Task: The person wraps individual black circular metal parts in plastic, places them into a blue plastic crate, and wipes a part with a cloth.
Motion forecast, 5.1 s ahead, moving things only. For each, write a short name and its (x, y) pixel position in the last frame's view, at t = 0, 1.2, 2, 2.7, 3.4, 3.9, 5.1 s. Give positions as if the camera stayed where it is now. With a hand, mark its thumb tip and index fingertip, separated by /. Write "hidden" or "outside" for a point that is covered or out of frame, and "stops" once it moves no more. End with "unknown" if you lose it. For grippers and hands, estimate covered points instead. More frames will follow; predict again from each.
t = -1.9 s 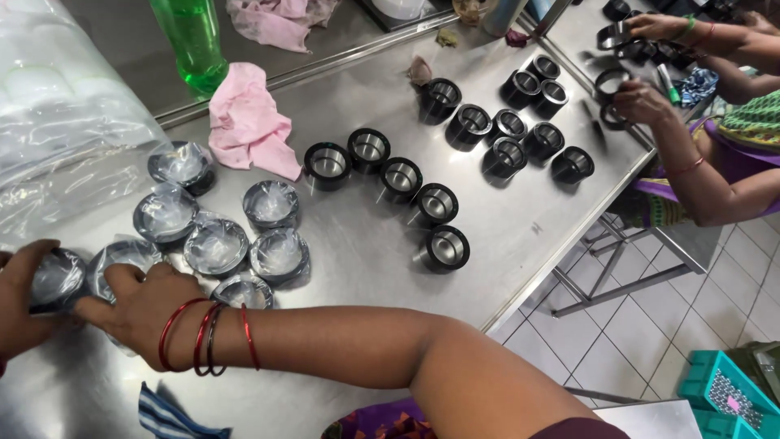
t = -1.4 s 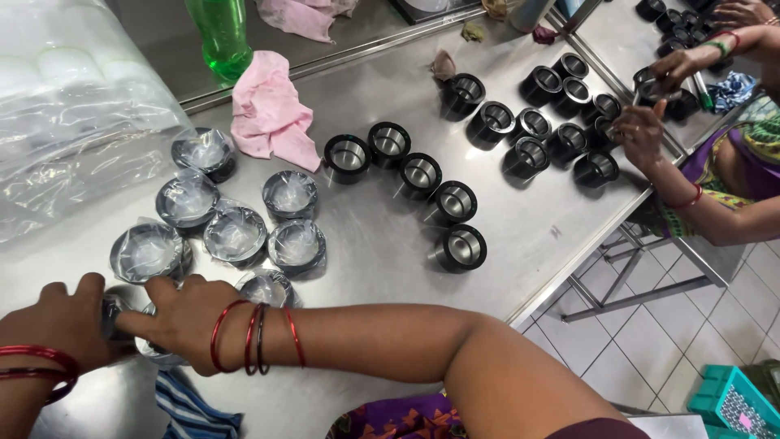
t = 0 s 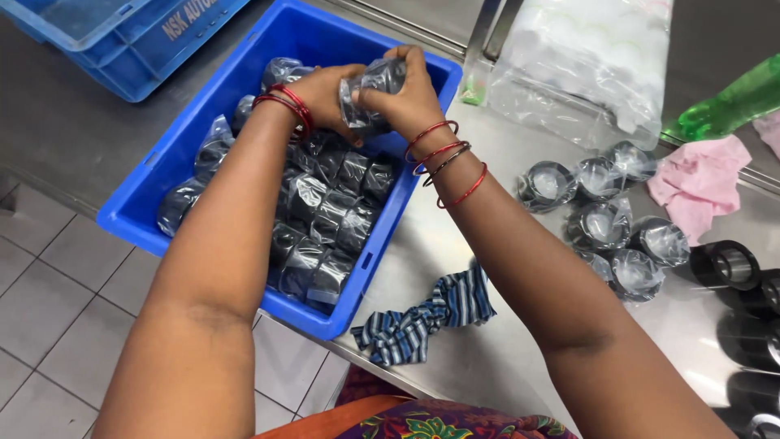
plastic-wrapped black metal part: (372, 95) (382, 130) (378, 141) (383, 150) hidden hidden hidden
plastic-wrapped black metal part: (547, 187) (518, 177) (521, 181) (469, 108) (386, 104) (356, 98) (355, 84)
plastic-wrapped black metal part: (631, 162) (631, 162) (631, 162) (631, 162) (631, 162) (631, 162) (407, 73)
left hand: (358, 142)/(371, 80) (372, 155)/(393, 110) (375, 144)/(392, 120) (346, 96)/(332, 93) (321, 94)/(326, 99) (313, 107)/(331, 90) (287, 82)/(296, 61)
right hand: (357, 103)/(389, 54) (508, 209)/(512, 158) (511, 198)/(532, 154) (446, 129)/(472, 73) (387, 133)/(374, 70) (359, 115)/(349, 78) (390, 113)/(409, 41)

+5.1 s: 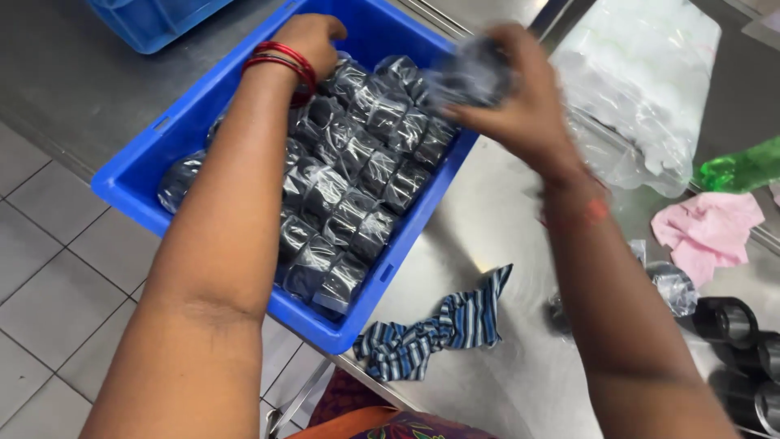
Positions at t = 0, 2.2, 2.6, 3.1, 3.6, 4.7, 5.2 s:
plastic-wrapped black metal part: (469, 76) hidden hidden (434, 97) stops
blue striped cloth: (436, 329) (436, 329) (479, 322) (424, 304) (411, 283) (409, 287) (416, 287)
stack of clear plastic bags: hidden hidden hidden (649, 172) (666, 152) (653, 168) (636, 185)
left hand: (330, 51)/(342, 31) (462, 209)/(514, 195) (472, 384)/(490, 338) (428, 376)/(429, 331) (410, 355)/(408, 336) (406, 354)/(406, 343) (414, 356)/(413, 341)
right hand: (446, 116)/(484, 44) outside (726, 410)/(720, 393) (610, 180)/(639, 169) (646, 151)/(657, 160) (645, 187)/(642, 197) (641, 194)/(644, 205)

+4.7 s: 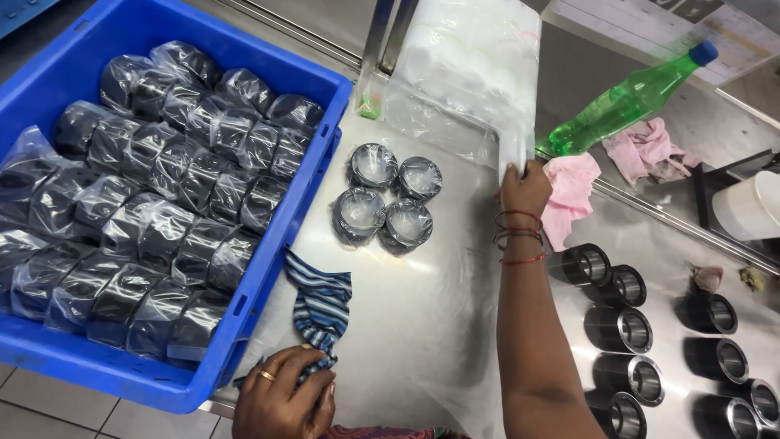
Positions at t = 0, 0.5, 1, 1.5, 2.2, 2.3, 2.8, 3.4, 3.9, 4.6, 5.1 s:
blue striped cloth: (317, 317) (323, 317) (354, 356) stops
stack of clear plastic bags: (514, 144) (512, 162) (508, 331) (463, 365) (485, 372) (492, 376) (504, 373) (490, 366) (503, 369) (513, 374) (521, 384)
black metal ring: (584, 266) (584, 266) (584, 266) (584, 266) (584, 266) (584, 266) (584, 266) (584, 266) (568, 298) (562, 396) (560, 392)
left hand: (329, 387)/(326, 377) (335, 388)/(331, 373) (407, 315)/(419, 290) (422, 309)/(424, 301) (407, 298)/(415, 296) (401, 297)/(416, 297) (420, 328)/(413, 311) (367, 335)/(413, 339) (484, 379)/(480, 370) (506, 349)/(500, 338) (503, 362)/(501, 356)
right hand: (512, 161)/(513, 171) (513, 167)/(519, 176) (502, 314)/(483, 312) (438, 351)/(420, 340) (452, 347)/(441, 322) (453, 348)/(445, 323) (492, 340)/(487, 322) (548, 325)/(543, 294) (558, 325)/(575, 280) (536, 413)/(578, 367) (560, 421)/(573, 357)

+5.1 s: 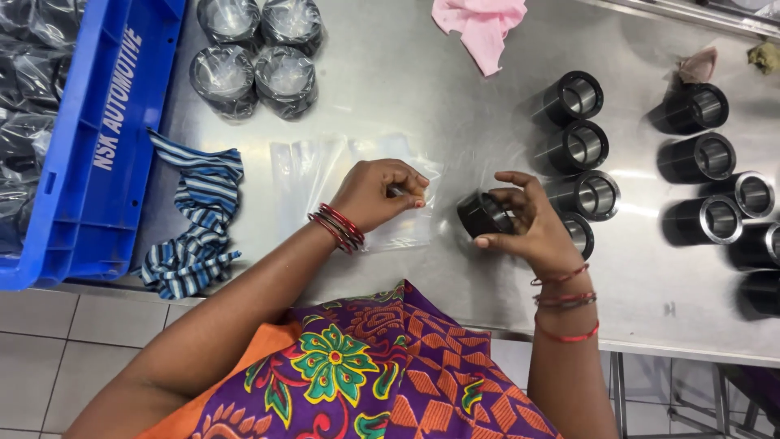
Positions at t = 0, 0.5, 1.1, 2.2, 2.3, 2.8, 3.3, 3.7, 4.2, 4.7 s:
stack of clear plastic bags: (341, 193) (341, 193) (341, 193) (350, 207) stops
black metal ring: (484, 216) (426, 190) (404, 210) (469, 117) stops
black metal ring: (575, 235) (575, 235) (575, 235) (575, 235) (575, 235) (493, 226) (438, 212) (475, 220) (509, 237) (436, 194)
left hand: (419, 202)/(418, 197) (456, 189)/(449, 181) (394, 224)/(401, 186) (440, 231)/(431, 220) (439, 225)/(433, 221) (441, 219)/(437, 216) (423, 193)/(422, 186) (445, 217)/(442, 200) (447, 211)/(441, 212) (448, 196)/(445, 196)
right hand: (476, 242)/(496, 177) (457, 223)/(457, 191) (414, 213)/(429, 199) (536, 207)/(575, 170) (566, 229)/(629, 207) (476, 245)/(523, 191) (480, 203)/(482, 199) (455, 223)/(482, 191) (498, 230)/(521, 203) (484, 220)/(483, 193)

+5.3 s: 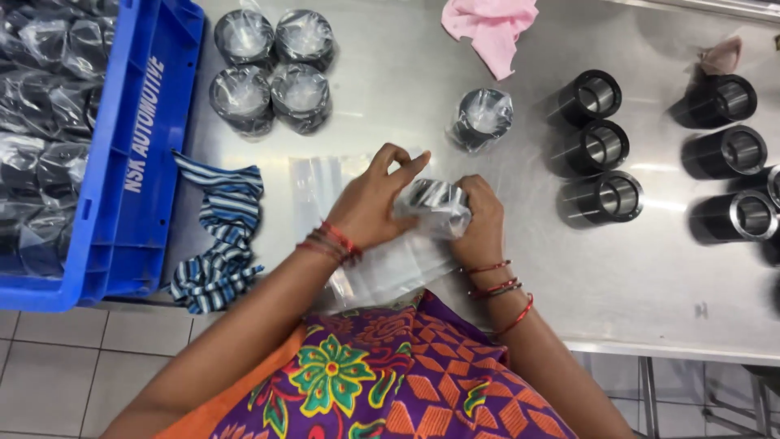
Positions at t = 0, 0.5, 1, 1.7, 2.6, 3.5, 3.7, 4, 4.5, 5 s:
stack of clear plastic bags: (353, 217) (353, 217) (342, 202) (344, 203) (340, 208) (340, 208) (340, 208) (340, 208) (348, 200) (347, 202)
black metal ring: (436, 205) (441, 194) (496, 125) (489, 102) stops
black metal ring: (607, 198) (607, 198) (607, 198) (524, 235) (452, 209) (439, 201) (435, 196) (478, 175) (393, 114) (393, 114)
black metal ring: (596, 146) (596, 146) (596, 146) (596, 146) (596, 146) (596, 146) (596, 146) (596, 146) (593, 135) (514, 206)
left hand: (417, 220)/(425, 172) (429, 206)/(426, 172) (428, 230)/(424, 223) (442, 232)/(432, 217) (457, 200)/(454, 193) (417, 215)/(420, 184) (414, 215)/(417, 181) (419, 230)/(428, 203) (417, 223)/(425, 217) (431, 185)/(428, 184)
right hand: (432, 205)/(454, 196) (429, 204)/(449, 190) (503, 172)/(508, 121) (496, 252)/(543, 205) (453, 232)/(459, 196) (447, 227)/(444, 187) (421, 209)/(439, 187) (471, 187)/(477, 168) (555, 146)/(622, 121) (495, 231)/(518, 182)

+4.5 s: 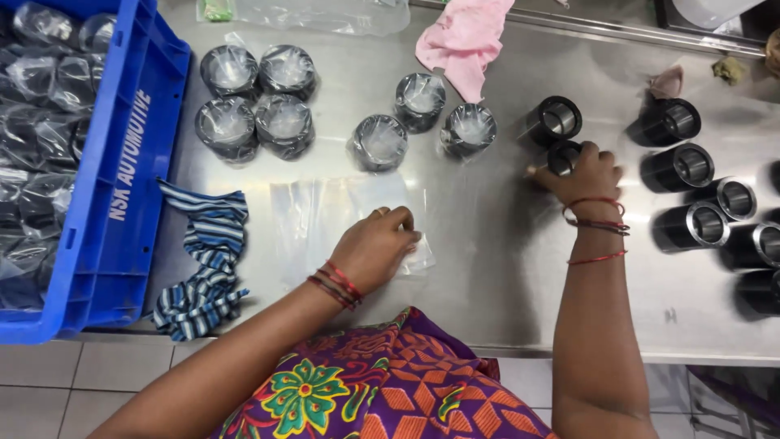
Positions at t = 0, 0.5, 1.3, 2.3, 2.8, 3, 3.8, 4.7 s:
stack of clear plastic bags: (341, 229) (338, 231) (338, 231) (338, 231) (338, 231) (337, 235) (319, 233) (319, 233)
black metal ring: (564, 160) (498, 228) (411, 232) (456, 179) (437, 167) stops
black metal ring: (553, 122) (553, 122) (553, 122) (553, 122) (543, 139) (531, 185) (398, 234) (401, 240)
left hand: (409, 248)/(416, 242) (420, 212)/(417, 210) (424, 228)/(422, 222) (406, 241)/(413, 228) (427, 241)/(417, 229) (426, 220)/(417, 219) (421, 231)/(423, 226) (394, 242)/(391, 224)
right hand: (531, 171)/(588, 146) (483, 252)/(501, 205) (410, 247)/(419, 217) (462, 210)/(467, 177) (517, 166)/(553, 120) (504, 205)/(545, 157) (459, 230)/(456, 208) (406, 262)/(406, 225)

